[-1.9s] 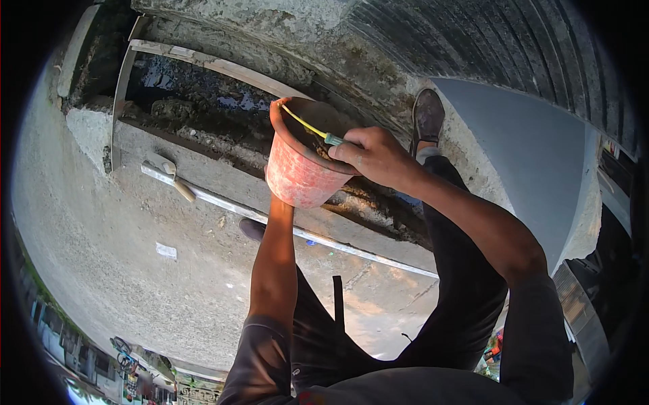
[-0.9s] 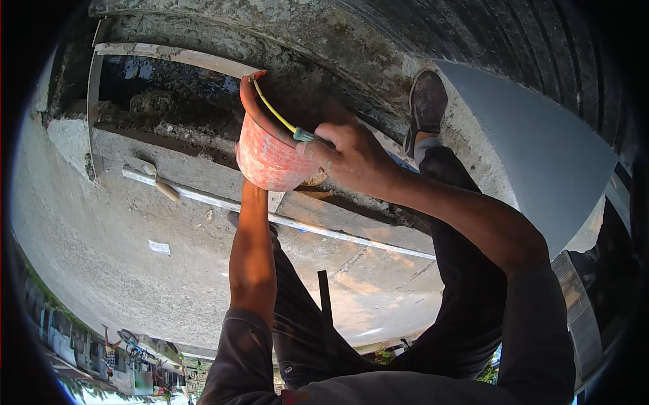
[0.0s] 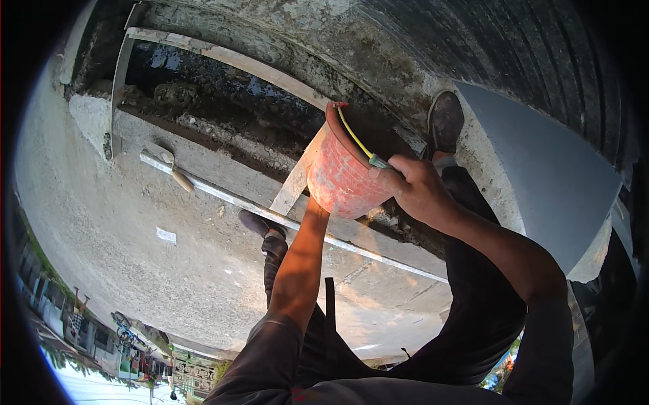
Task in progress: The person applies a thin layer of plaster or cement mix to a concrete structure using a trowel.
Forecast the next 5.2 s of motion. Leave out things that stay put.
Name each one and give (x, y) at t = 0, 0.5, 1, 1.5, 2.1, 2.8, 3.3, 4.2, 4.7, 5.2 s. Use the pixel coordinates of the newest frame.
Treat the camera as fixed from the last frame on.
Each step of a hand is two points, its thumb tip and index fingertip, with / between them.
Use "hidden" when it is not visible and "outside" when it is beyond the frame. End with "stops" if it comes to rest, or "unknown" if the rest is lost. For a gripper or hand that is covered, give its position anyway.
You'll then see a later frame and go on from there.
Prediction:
red plastic bucket with yellow handle: (353, 164) (254, 118) (227, 151) (171, 275) (100, 300) (36, 142) (70, 72) (83, 75) (94, 211) (124, 224)
left hand: (336, 164)/(320, 146) (263, 120)/(245, 108) (253, 146)/(221, 130) (198, 250)/(163, 223) (113, 272)/(85, 241) unknown
right hand: (374, 172)/(394, 179) (268, 109)/(290, 112) (233, 159)/(264, 156) (185, 313)/(207, 304) (83, 313)/(94, 301) (32, 161)/(41, 153) unknown

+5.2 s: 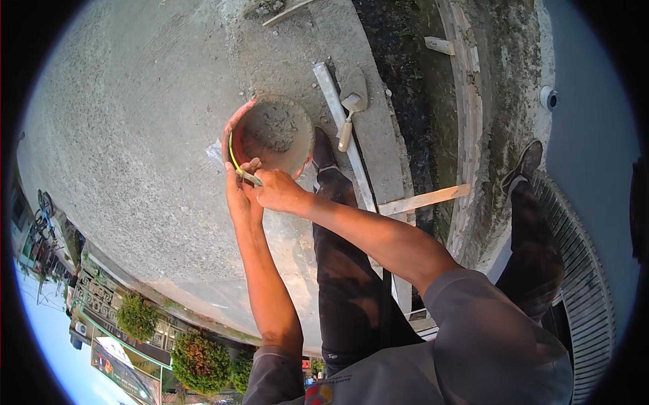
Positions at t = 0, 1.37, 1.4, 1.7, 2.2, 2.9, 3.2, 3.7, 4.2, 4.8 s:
red plastic bucket with yellow handle: (270, 140) (253, 151) (253, 151) (253, 151) hidden hidden hidden hidden hidden hidden
steel trowel with wooden handle: (352, 107) (474, 49) (485, 52) (487, 33) (487, 14) (475, 92) (475, 67) (467, 38) (478, 20) (485, 13)
left hand: (223, 169)/(245, 161) (323, 143)/(305, 119) (321, 136)/(303, 113) (345, 97)/(335, 69) (347, 67)/(334, 41) (333, 66)/(322, 44) (339, 71)/(325, 48) (339, 74)/(326, 52) (347, 73)/(332, 52) (354, 71)/(339, 53)
right hand: (256, 187)/(259, 185) (461, 77)/(471, 74) (470, 77)/(480, 74) (482, 52)/(488, 47) (478, 31)/(480, 29) (484, 112)/(480, 109) (489, 84)/(486, 84) (480, 51)/(477, 52) (473, 38)/(474, 36) (475, 31)/(475, 27)

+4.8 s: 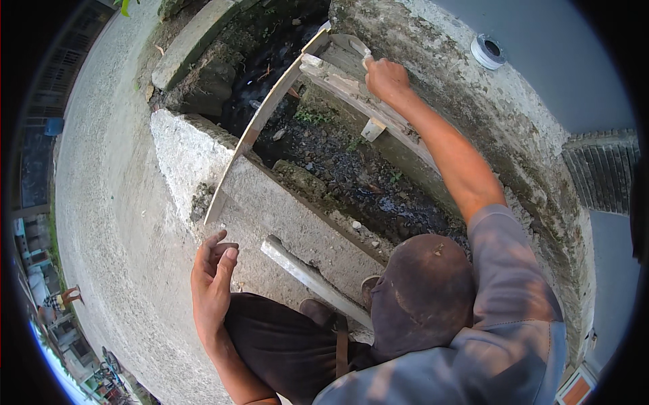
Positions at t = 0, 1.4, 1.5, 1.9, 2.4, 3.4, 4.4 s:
steel trowel with wooden handle: (360, 49) (402, 95) (402, 102) (375, 63) (366, 68) (435, 115) (461, 147)
right hand: (375, 77)/(374, 74) (417, 130)/(414, 113) (419, 133)/(415, 116) (388, 88)/(386, 76) (383, 93)/(381, 87) (450, 154)/(453, 134) (475, 184)/(472, 165)

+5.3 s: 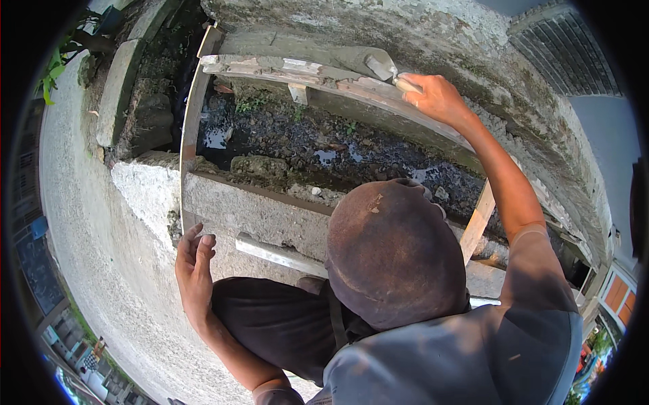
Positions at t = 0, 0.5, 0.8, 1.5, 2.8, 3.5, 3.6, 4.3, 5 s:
steel trowel with wooden handle: (382, 69) (350, 56) (398, 73) (499, 133) (539, 171) (503, 136) (497, 131) (477, 94) (513, 136)
left hand: (205, 237)/(201, 226) (208, 234)/(204, 224) (205, 237)/(201, 226) (205, 191)/(199, 186) (231, 194)/(229, 191) stops
right hand: (406, 98)/(402, 77) (372, 62)/(374, 58) (420, 84)/(424, 80) (511, 162)/(511, 148) (544, 196)/(546, 185) (519, 165)/(519, 156) (512, 158)/(511, 149) (493, 125)/(495, 117) (522, 163)/(523, 152)

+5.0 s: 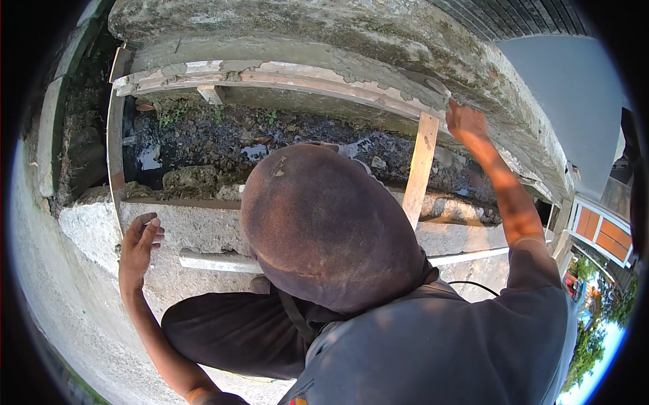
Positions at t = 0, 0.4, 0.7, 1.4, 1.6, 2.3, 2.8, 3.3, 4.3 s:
steel trowel with wooden handle: (437, 88) (440, 87) (345, 42) (420, 92) (468, 116) (460, 123) (452, 106) (383, 65) (471, 118)
left hand: (153, 218)/(155, 215) (155, 220)/(156, 216) (160, 199)/(161, 198) (164, 203)/(164, 202) (161, 211)/(162, 210) (160, 209)/(162, 211) (161, 213)/(161, 212) (161, 219)/(160, 217) (164, 227)/(164, 222)
right hand: (452, 113)/(451, 102) (449, 111)/(451, 105) (366, 66)/(366, 57) (442, 115)/(441, 109) (482, 137)/(481, 129) (461, 144)/(465, 139) (468, 129)/(467, 124) (409, 89)/(408, 83) (481, 138)/(482, 132)

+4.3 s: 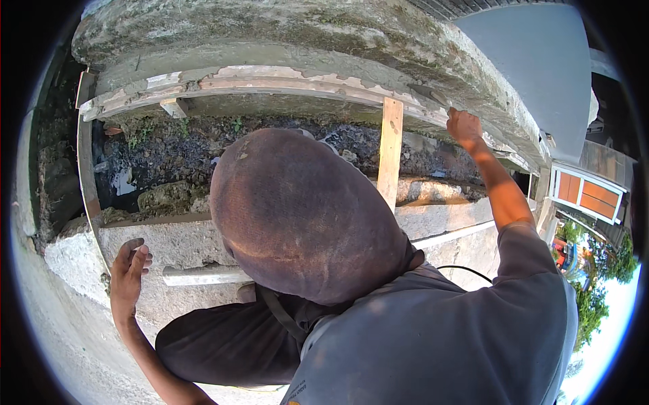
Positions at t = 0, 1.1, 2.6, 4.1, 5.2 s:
steel trowel with wooden handle: (438, 99) (231, 41) (477, 157) (447, 96) (452, 147)
left hand: (142, 245)/(142, 240) (176, 261)/(166, 250) (369, 362)/(345, 356) (323, 49)/(311, 42) (449, 151)/(453, 141)
right hand: (451, 117)/(451, 112) (259, 59)/(261, 49) (493, 177)/(490, 172) (466, 114)/(462, 103) (458, 157)/(454, 155)

